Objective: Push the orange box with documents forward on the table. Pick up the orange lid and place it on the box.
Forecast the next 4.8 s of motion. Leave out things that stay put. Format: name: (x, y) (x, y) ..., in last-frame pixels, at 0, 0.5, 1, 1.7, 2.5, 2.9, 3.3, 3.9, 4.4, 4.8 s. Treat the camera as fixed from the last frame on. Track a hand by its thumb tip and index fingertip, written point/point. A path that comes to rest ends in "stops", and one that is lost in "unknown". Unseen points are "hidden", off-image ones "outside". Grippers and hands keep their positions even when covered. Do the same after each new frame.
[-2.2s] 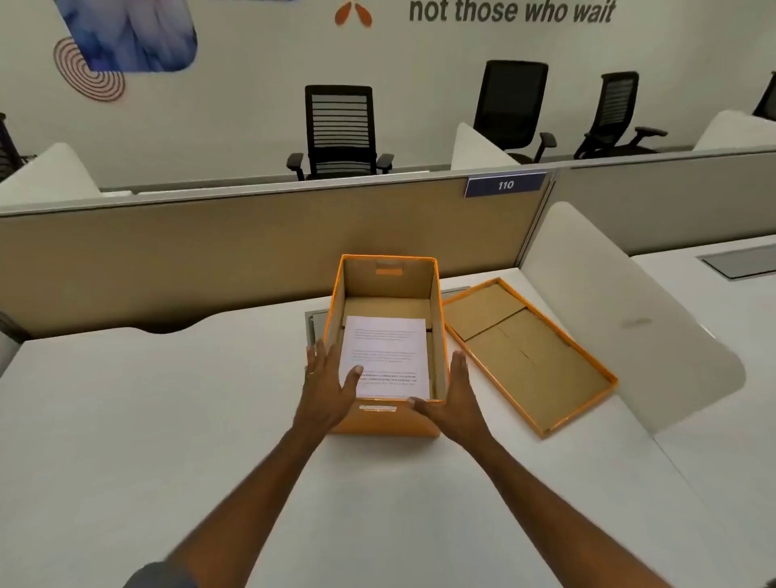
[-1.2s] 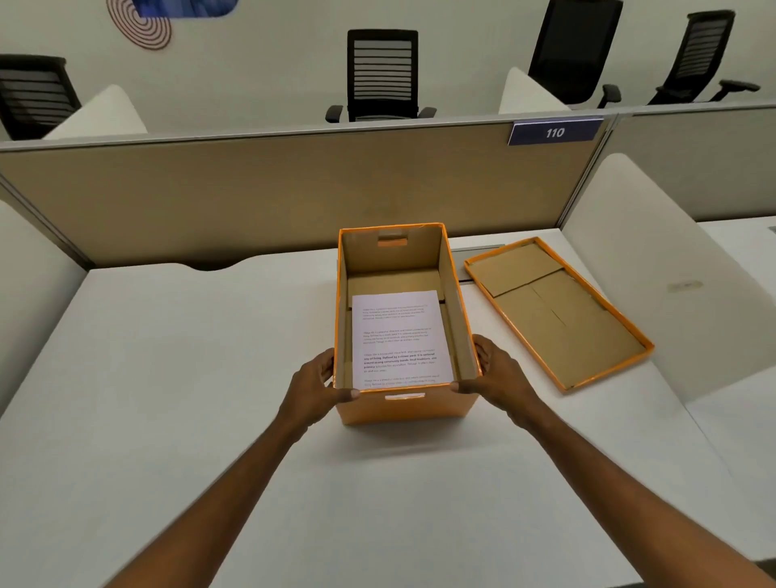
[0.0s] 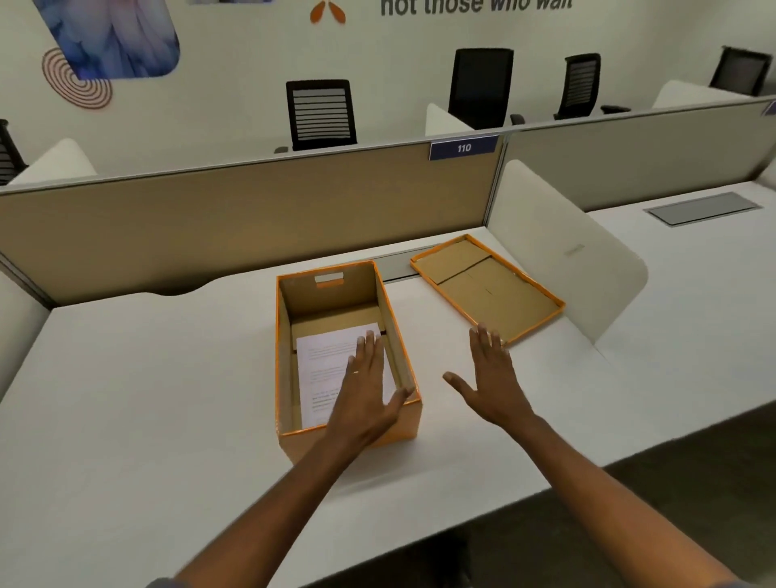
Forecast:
orange box lid: (487, 289) (487, 289) (487, 289) (484, 300) (492, 288) (484, 275) (451, 301) (417, 266) (393, 274) (356, 330)
left hand: (413, 382)/(377, 332) (518, 334)/(502, 300) (535, 348)/(515, 327) (498, 329)/(460, 321) (500, 344)/(468, 307) (465, 351)/(434, 298) (446, 388)/(438, 330) (440, 282)/(440, 230) (382, 295)/(312, 263) (310, 397)/(289, 388)
right hand: (448, 372)/(477, 329) (530, 325)/(545, 297) (540, 336)/(541, 315) (534, 335)/(556, 312) (552, 331)/(555, 311) (568, 330)/(562, 310) (532, 369)/(522, 344) (493, 304)/(464, 310) (439, 327)/(446, 307) (419, 346)/(431, 312)

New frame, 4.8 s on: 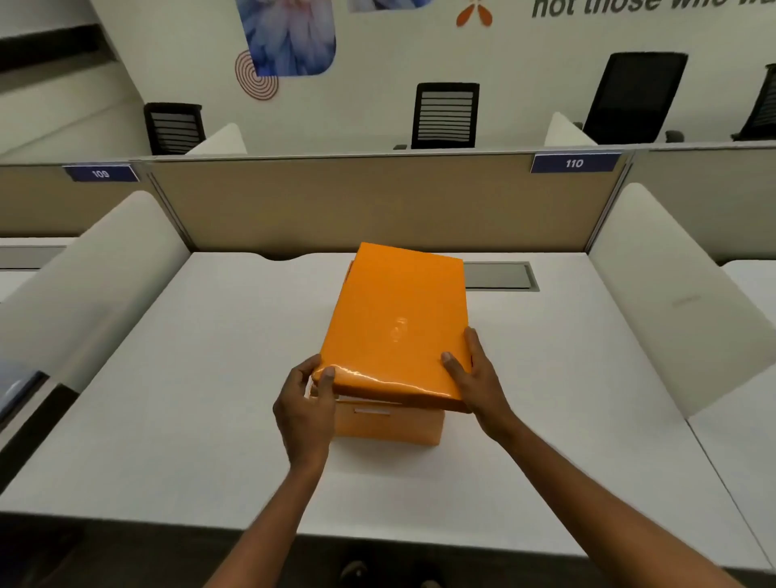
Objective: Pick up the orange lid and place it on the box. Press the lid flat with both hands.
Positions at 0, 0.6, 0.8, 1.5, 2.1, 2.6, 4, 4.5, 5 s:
orange box lid: (398, 325) (374, 328) (378, 326) (381, 326) (379, 326) (375, 334) (387, 355) (387, 345) (379, 331)
left hand: (329, 370)/(316, 358) (320, 399)/(302, 378) (322, 388)/(310, 368) (331, 395)/(310, 361) (348, 373)/(343, 342) (345, 366)/(343, 347) (396, 295)/(391, 273) (392, 291)/(385, 270) (378, 395)/(370, 354)
right hand: (446, 355)/(472, 326) (390, 378)/(418, 337) (394, 380)/(422, 342) (411, 390)/(432, 353) (382, 376)/(409, 336) (389, 355)/(415, 333) (402, 289)/(416, 268) (405, 291)/(414, 276) (403, 386)/(420, 355)

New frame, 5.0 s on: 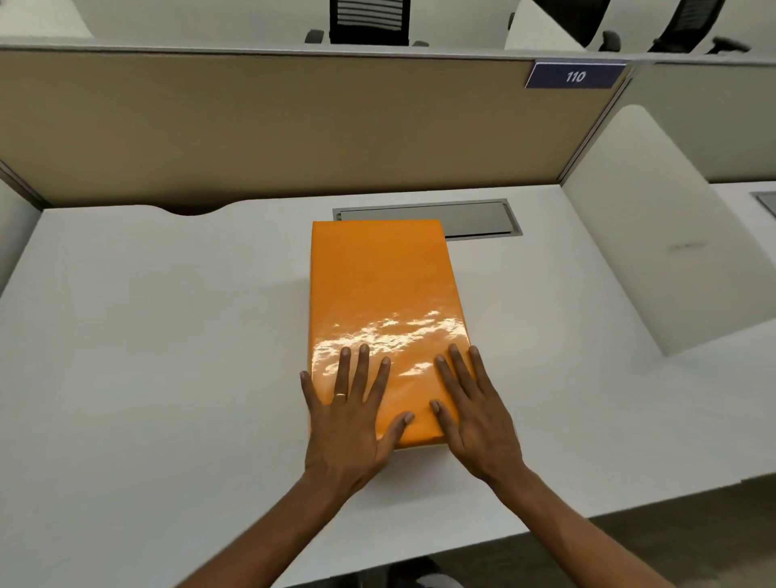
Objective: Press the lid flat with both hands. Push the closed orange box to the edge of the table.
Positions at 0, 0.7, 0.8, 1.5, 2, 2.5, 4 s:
orange cardboard box with documents: hidden (394, 473) (397, 472) (413, 480) (341, 448) (100, 371) outside
orange box lid: (386, 327) (389, 343) (392, 343) (392, 344) (312, 314) (86, 238) outside
left hand: (406, 417)/(380, 361) (329, 421)/(305, 384) (331, 420)/(306, 386) (344, 445)/(322, 420) (265, 426)/(243, 402) (8, 343)/(5, 328) outside
right hand: (435, 402)/(446, 355) (467, 406)/(462, 400) (466, 406)/(464, 400) (461, 424)/(462, 402) (396, 386)/(406, 353) (163, 321)/(194, 297) outside/(16, 260)

